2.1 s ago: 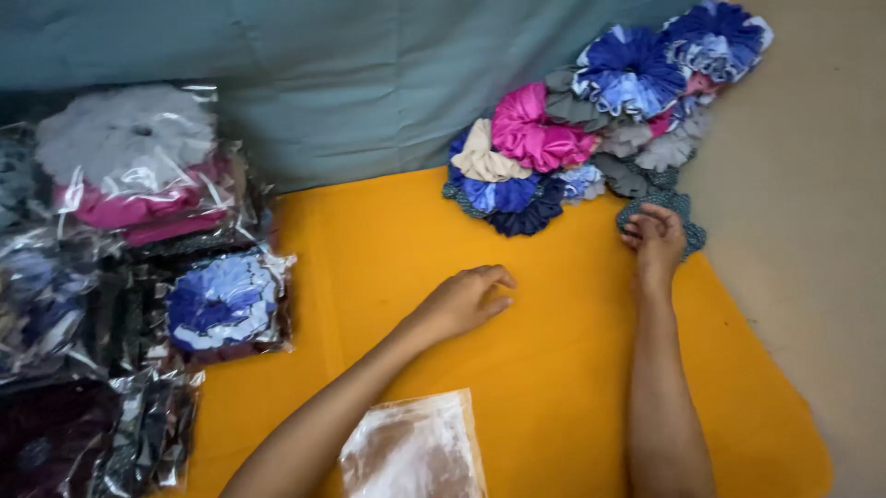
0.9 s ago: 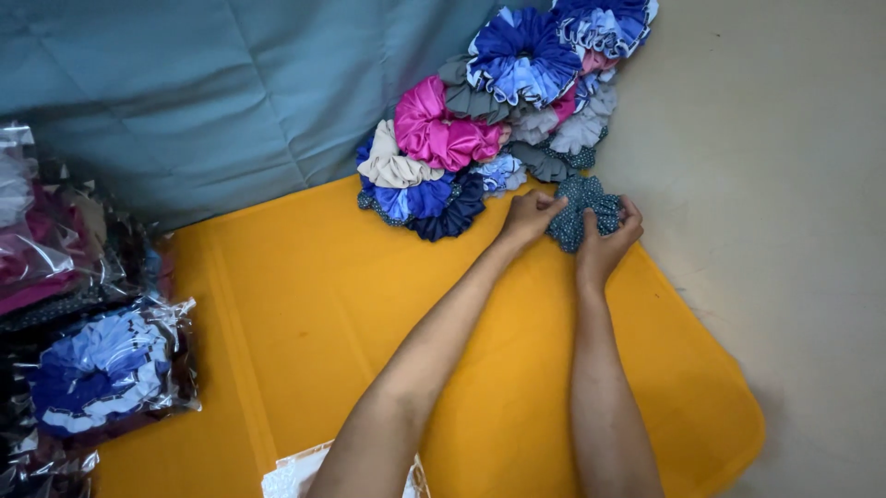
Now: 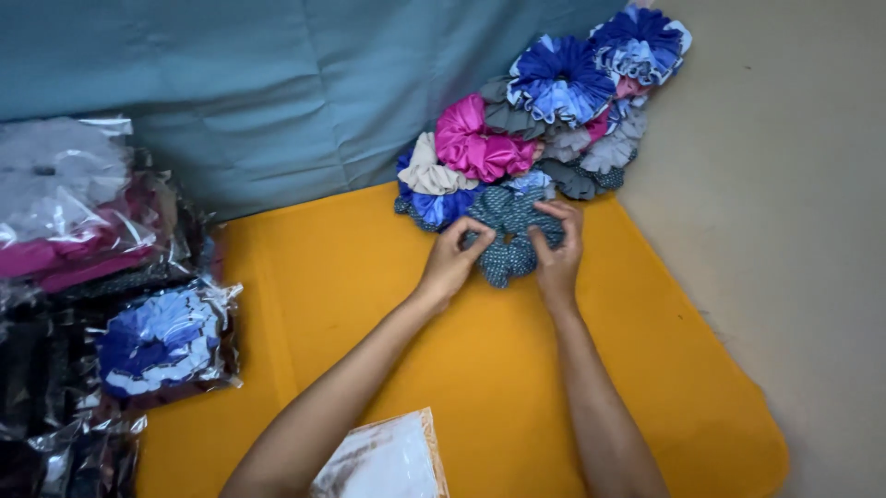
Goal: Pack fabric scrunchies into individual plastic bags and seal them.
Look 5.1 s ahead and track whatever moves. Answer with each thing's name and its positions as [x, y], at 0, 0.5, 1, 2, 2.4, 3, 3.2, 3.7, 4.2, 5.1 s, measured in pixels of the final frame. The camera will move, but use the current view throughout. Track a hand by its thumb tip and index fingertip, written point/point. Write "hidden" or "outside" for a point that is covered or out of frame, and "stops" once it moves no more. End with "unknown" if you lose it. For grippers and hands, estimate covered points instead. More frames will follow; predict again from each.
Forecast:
dark teal polka-dot scrunchie: [508, 237] [397, 286] [356, 299] [353, 303] [353, 304] [353, 302] [354, 300] [355, 300] [350, 299] [356, 304]
left hand: [494, 233]/[495, 231] [389, 299]/[383, 262] [329, 321]/[333, 303] [338, 353]/[341, 351] [334, 352]/[338, 340] [337, 351]/[334, 342] [339, 350]/[335, 342] [332, 349]/[329, 344] [331, 344]/[336, 338] [326, 323]/[327, 316]
right hand: [529, 229]/[538, 209] [419, 265]/[410, 245] [361, 334]/[355, 331] [371, 339]/[364, 335] [365, 350]/[360, 325] [358, 355]/[363, 342] [378, 344]/[374, 333] [369, 340]/[373, 332] [350, 362]/[356, 336] [374, 341]/[370, 336]

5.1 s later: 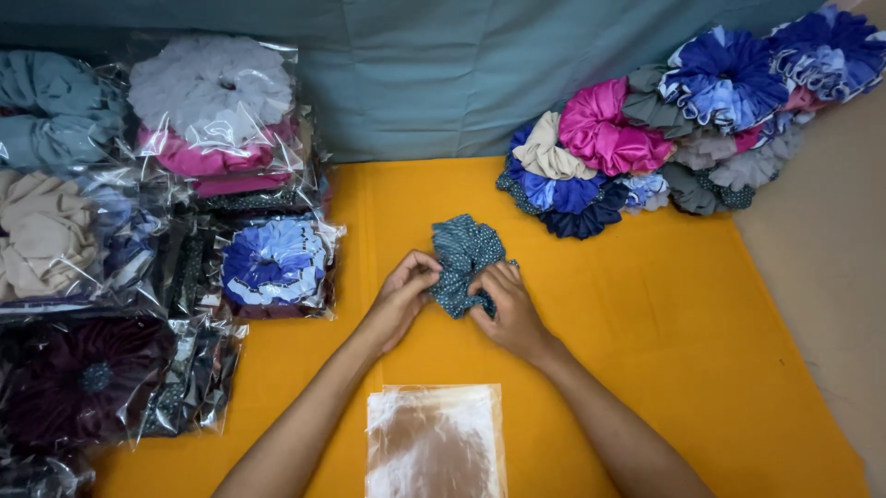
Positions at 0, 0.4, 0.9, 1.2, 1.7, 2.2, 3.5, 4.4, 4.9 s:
left hand: [439, 274]/[438, 267] [432, 290]/[437, 261] [439, 315]/[452, 307] [441, 308]/[445, 298] [450, 304]/[447, 297] [454, 314]/[449, 307] [441, 312]/[441, 300] [448, 300]/[442, 297] [443, 299]/[446, 284]

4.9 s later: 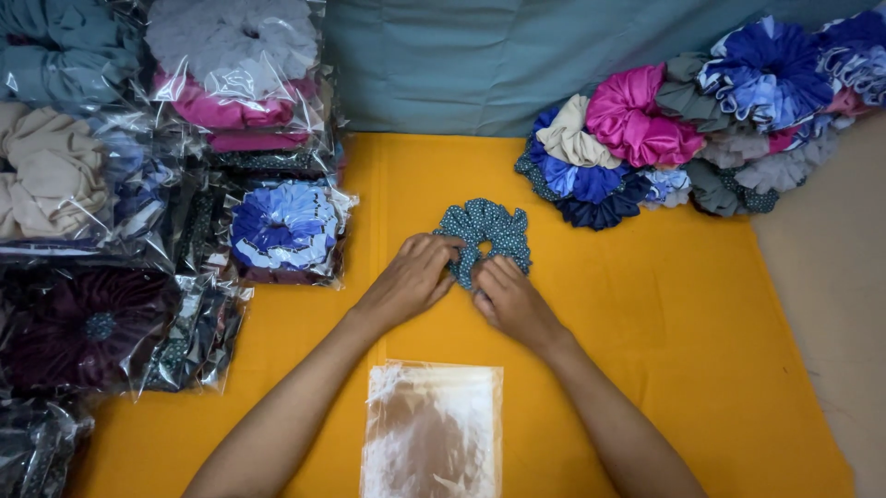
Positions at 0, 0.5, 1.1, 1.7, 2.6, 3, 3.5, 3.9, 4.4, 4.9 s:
left hand: [455, 276]/[459, 261] [458, 275]/[458, 262] [463, 275]/[458, 270] [454, 277]/[453, 267] [462, 294]/[463, 273] [470, 291]/[461, 278] [449, 287]/[458, 277] [445, 287]/[453, 274] [458, 296]/[463, 275] [467, 288]/[454, 280]
right hand: [475, 289]/[479, 290] [474, 280]/[487, 287] [467, 294]/[476, 290] [491, 280]/[486, 289] [481, 291]/[482, 285] [481, 284]/[477, 283] [479, 294]/[477, 282] [459, 299]/[464, 280] [483, 289]/[474, 284] [467, 293]/[483, 285]

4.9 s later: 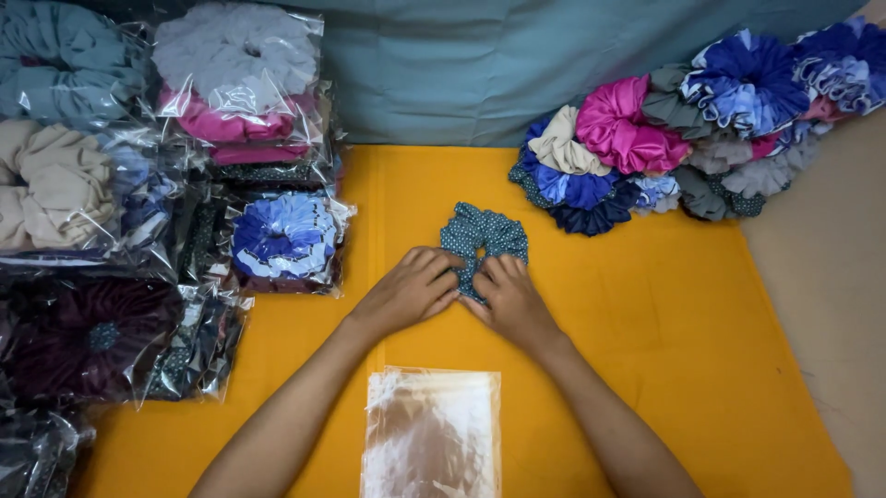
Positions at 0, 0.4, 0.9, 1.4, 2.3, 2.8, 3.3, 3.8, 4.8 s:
left hand: [463, 295]/[451, 287] [458, 300]/[450, 280] [452, 279]/[443, 275] [445, 285]/[450, 275] [451, 293]/[454, 280] [457, 293]/[455, 285] [447, 293]/[456, 289] [456, 295]/[457, 284] [454, 285]/[449, 284]
right hand: [464, 300]/[479, 292] [483, 289]/[477, 288] [475, 298]/[476, 294] [486, 287]/[483, 289] [461, 300]/[461, 284] [476, 302]/[471, 290] [480, 291]/[477, 287] [480, 283]/[481, 283] [459, 300]/[460, 279]

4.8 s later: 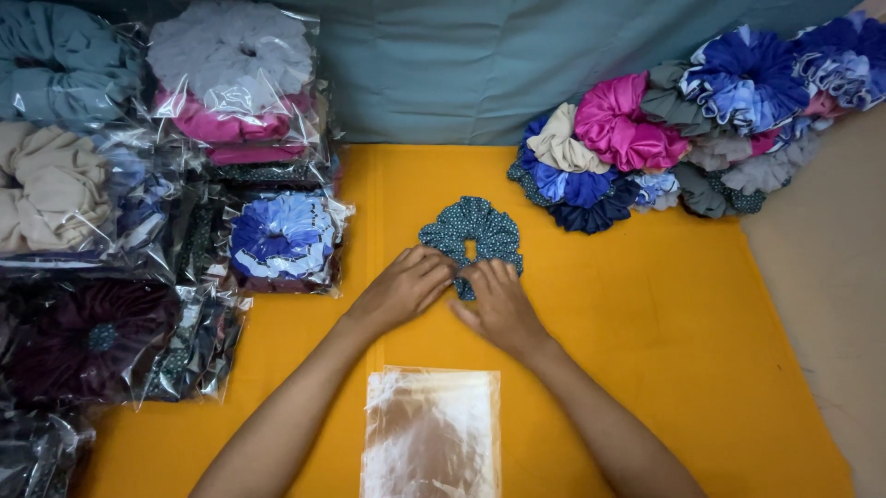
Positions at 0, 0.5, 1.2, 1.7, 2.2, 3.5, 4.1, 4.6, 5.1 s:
left hand: [452, 284]/[447, 283] [453, 282]/[458, 269] [452, 269]/[442, 269] [458, 287]/[448, 274] [459, 281]/[449, 275] [456, 288]/[455, 287] [456, 294]/[455, 277] [444, 271]/[444, 268] [444, 274]/[442, 268]
right hand: [457, 299]/[459, 278] [490, 287]/[482, 295] [488, 281]/[473, 274] [474, 290]/[479, 288] [496, 284]/[478, 284] [490, 283]/[482, 284] [467, 297]/[477, 292] [500, 282]/[498, 281] [477, 295]/[487, 269]

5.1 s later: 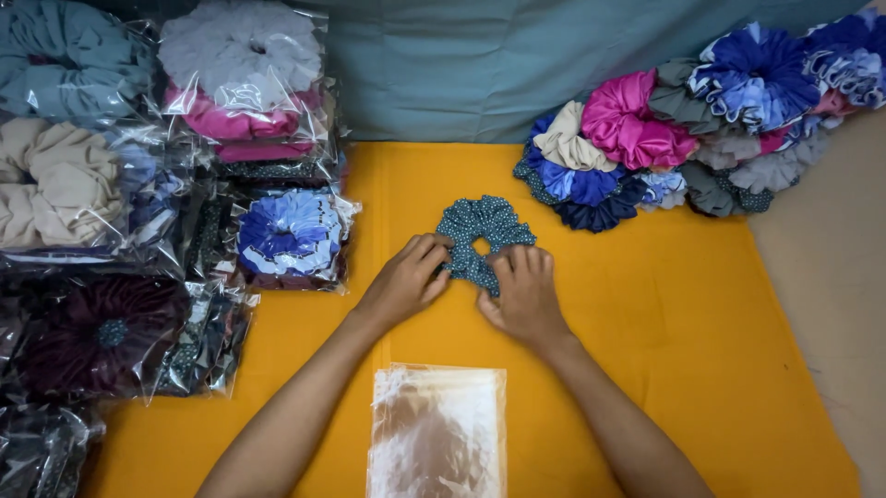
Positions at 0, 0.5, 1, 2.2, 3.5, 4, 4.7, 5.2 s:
left hand: [449, 271]/[447, 266] [448, 279]/[462, 277] [445, 289]/[453, 271] [444, 268]/[446, 268] [444, 275]/[451, 277] [456, 291]/[459, 281] [455, 282]/[456, 273] [467, 289]/[453, 284]
right hand: [482, 292]/[492, 267] [496, 278]/[493, 285] [472, 288]/[478, 284] [483, 285]/[491, 290] [453, 307]/[457, 281] [487, 288]/[481, 281] stops

